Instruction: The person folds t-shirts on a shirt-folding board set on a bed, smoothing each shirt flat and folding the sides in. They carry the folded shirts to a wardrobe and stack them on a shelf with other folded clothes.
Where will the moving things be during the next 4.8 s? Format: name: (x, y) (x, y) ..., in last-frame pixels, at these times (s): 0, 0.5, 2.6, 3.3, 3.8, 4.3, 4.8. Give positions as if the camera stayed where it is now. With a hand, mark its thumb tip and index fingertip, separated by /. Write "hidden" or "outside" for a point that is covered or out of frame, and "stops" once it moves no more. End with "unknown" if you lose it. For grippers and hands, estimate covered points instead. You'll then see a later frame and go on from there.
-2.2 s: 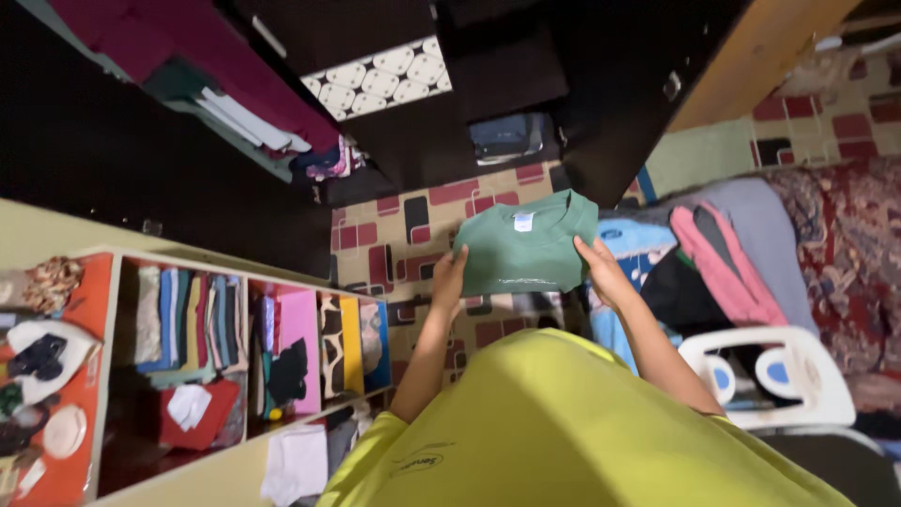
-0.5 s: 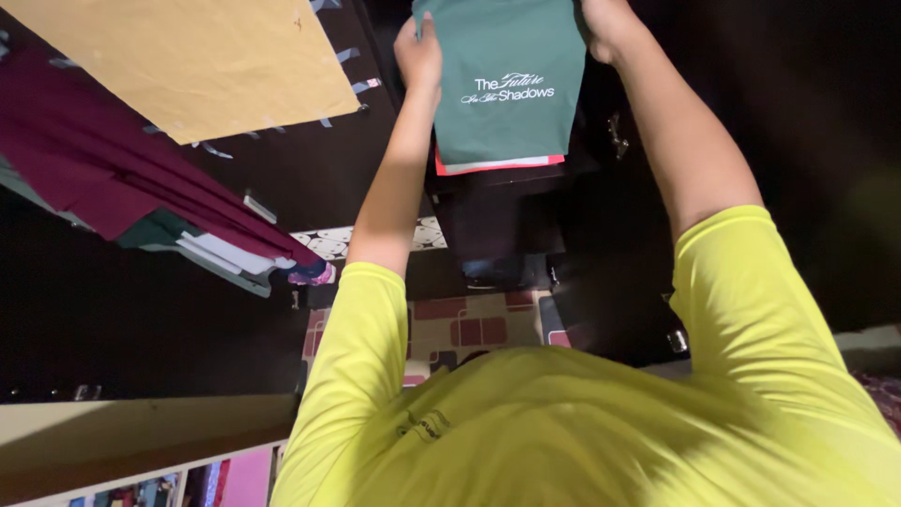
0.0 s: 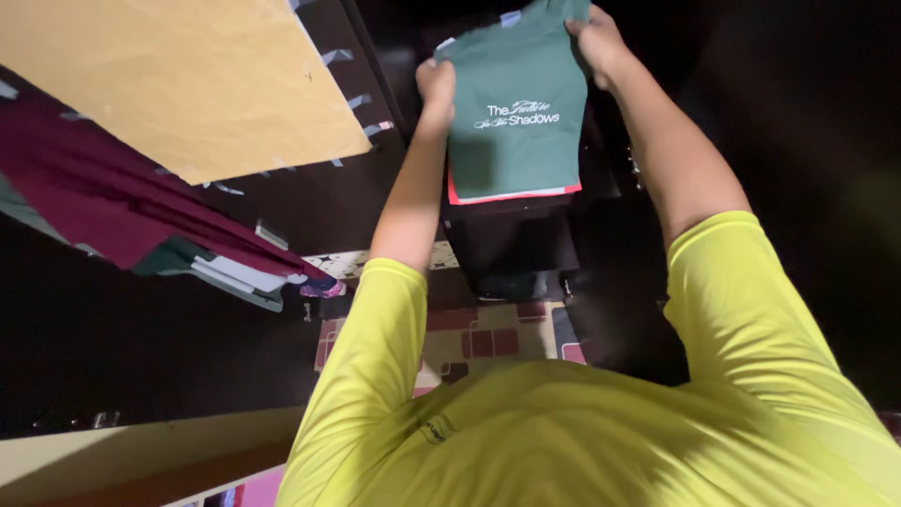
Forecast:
green printed t-shirt: (517, 104) (511, 109) (511, 116) (520, 125) (516, 127) (518, 128) (516, 145)
left hand: (446, 24)/(457, 40) (461, 50)/(413, 51) (501, 98)/(470, 69) (511, 41)/(469, 3) unknown
right hand: (555, 6)/outside (532, 49)/(564, 29) (519, 21)/(513, 8) (545, 66)/(563, 33) (563, 165)/(567, 185) (568, 182)/(567, 205) (576, 184)/(581, 195)

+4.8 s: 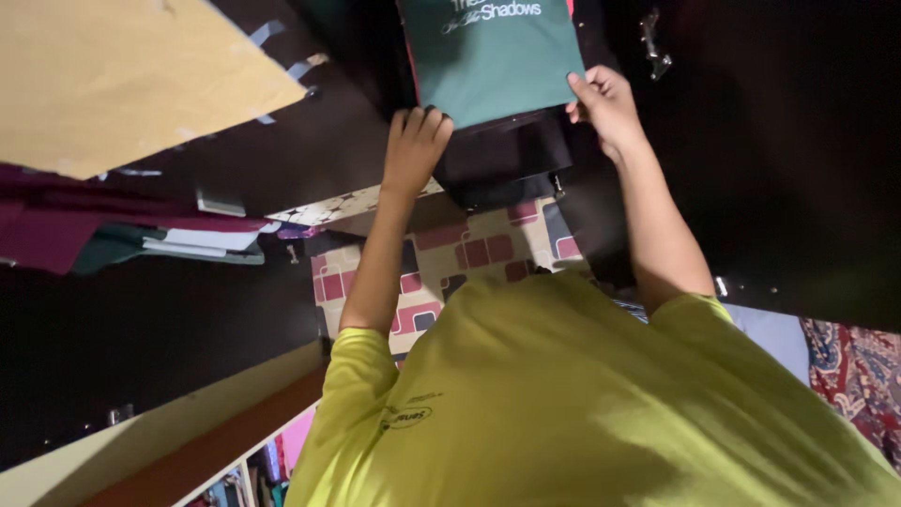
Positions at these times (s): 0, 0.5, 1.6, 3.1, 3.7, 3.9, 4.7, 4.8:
left hand: (439, 138)/(445, 123) (439, 157)/(441, 144) (536, 232)/(536, 220) (754, 503)/(769, 495) outside outside outside outside
right hand: (572, 78)/(578, 92) (581, 96)/(589, 89) (620, 233)/(616, 229) outside outside outside outside outside

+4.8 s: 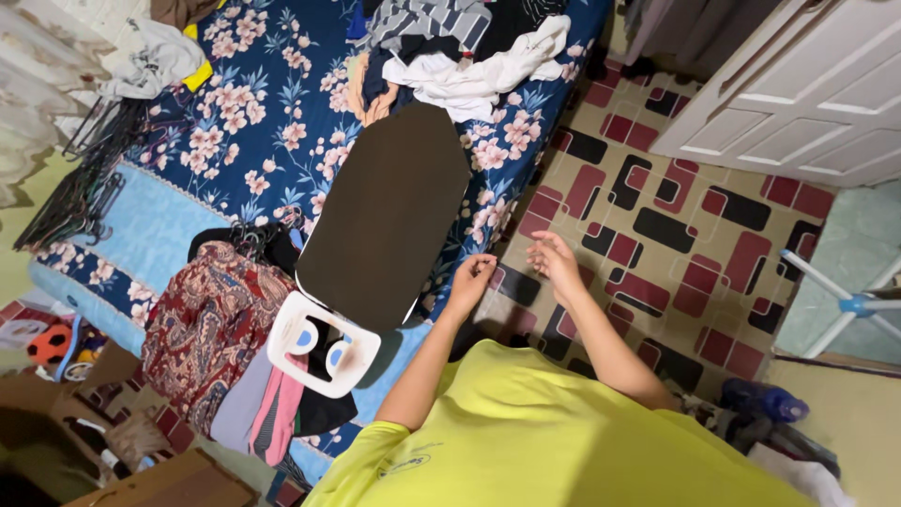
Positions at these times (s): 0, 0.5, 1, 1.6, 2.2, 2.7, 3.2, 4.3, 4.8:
grey and navy striped t-shirt: (434, 21) (434, 21) (434, 21) (434, 21) (419, 19) (411, 10) (404, 46) (488, 28) (479, 43)
left hand: (496, 259)/(499, 255) (487, 172)/(491, 166) (460, 120)/(462, 118) (465, 76)/(465, 75) (471, 77)/(469, 79) (464, 83)/(464, 86) (433, 66)/(406, 63) (504, 17)/(469, 9) (481, 14)/(479, 9)
right hand: (538, 243)/(532, 235) (525, 173)/(519, 170) (510, 108)/(506, 112) (473, 6)/(480, 9) (463, 12)/(464, 11) (448, 18)/(445, 23) (441, 58)/(428, 60) outside/(483, 13) (488, 17)/(479, 31)

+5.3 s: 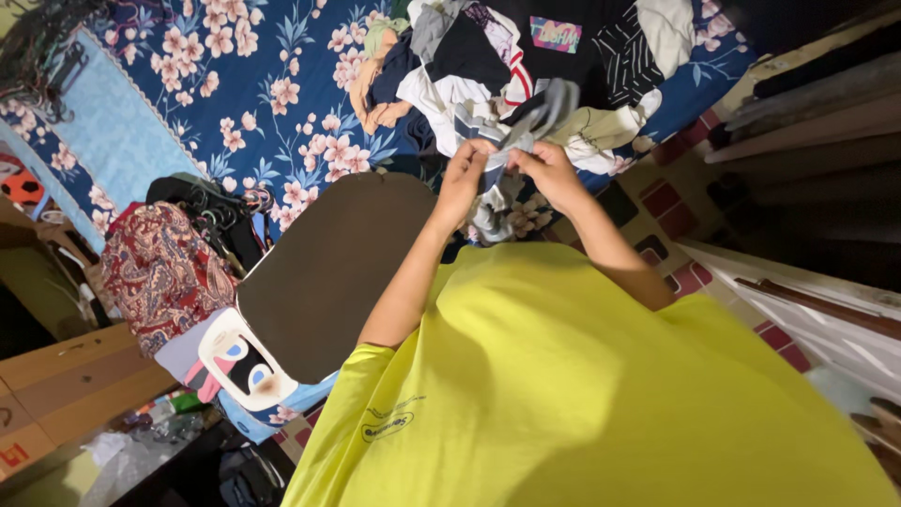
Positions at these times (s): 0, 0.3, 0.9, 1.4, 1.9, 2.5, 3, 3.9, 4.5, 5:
grey and navy striped t-shirt: (507, 148) (507, 145) (491, 163) (493, 166) (484, 176) (509, 167) (487, 162) (257, 180) (276, 241) (216, 263)
left hand: (491, 154)/(496, 149) (471, 174)/(480, 154) (517, 218)/(508, 162) (484, 161)/(480, 152) (473, 149)/(474, 170) (458, 174)/(457, 163) (485, 154)/(481, 139) (169, 261)/(143, 233) (190, 321)/(179, 309) (131, 394)/(104, 381)
right hand: (516, 151)/(511, 160) (534, 149)/(538, 163) (527, 126)/(509, 126) (511, 167)/(517, 101) (510, 157)/(507, 150) (555, 95)/(552, 100) (509, 143)/(500, 122) (385, 128)/(352, 125) (362, 169)/(354, 170) (338, 162)/(329, 161)

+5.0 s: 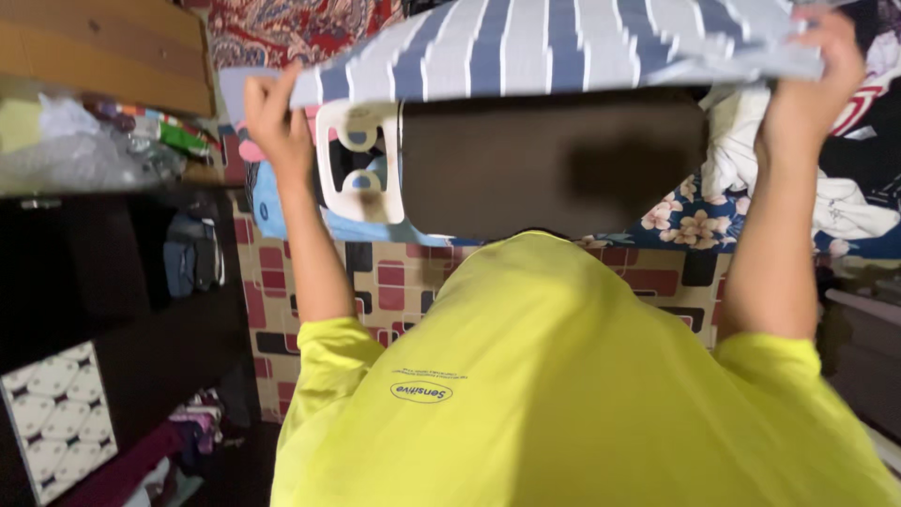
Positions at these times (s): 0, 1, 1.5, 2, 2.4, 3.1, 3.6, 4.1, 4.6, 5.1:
grey and navy striped t-shirt: (549, 45) (526, 116) (516, 144) (506, 176) (506, 172) (558, 143) (575, 139) (598, 143) (528, 157) (513, 184)

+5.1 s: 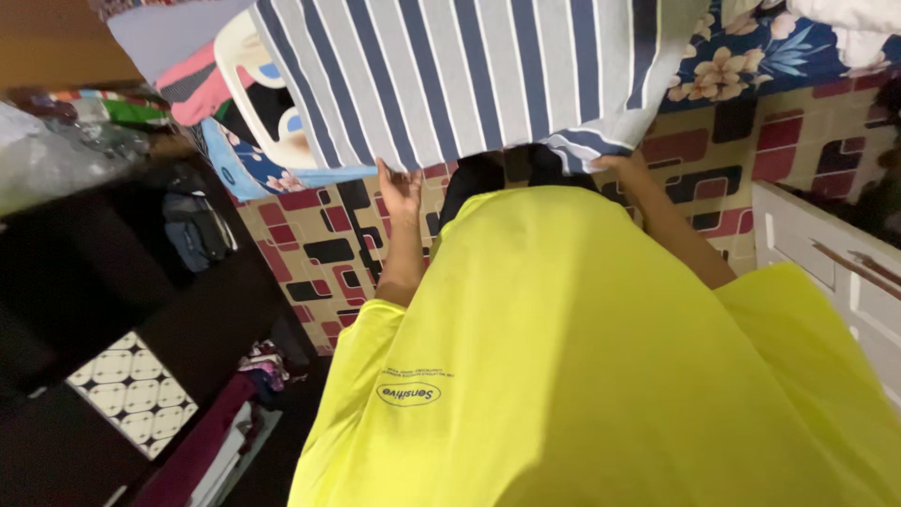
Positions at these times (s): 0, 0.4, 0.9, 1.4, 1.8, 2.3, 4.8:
grey and navy striped t-shirt: (472, 77) (470, 99) (473, 86) (473, 63) (467, 61) (467, 50) (460, 37)
left hand: (372, 152)/(385, 151) (361, 163)/(369, 157) (335, 147)/(338, 154) (322, 128)/(335, 130) (352, 122)/(339, 105) (342, 136)/(341, 114) (325, 111)/(294, 119)
right hand: (594, 160)/(597, 144) (628, 162)/(625, 161) (690, 80)/(669, 83) outside (607, 8)/(611, 7) (568, 5)/(572, 11) unknown

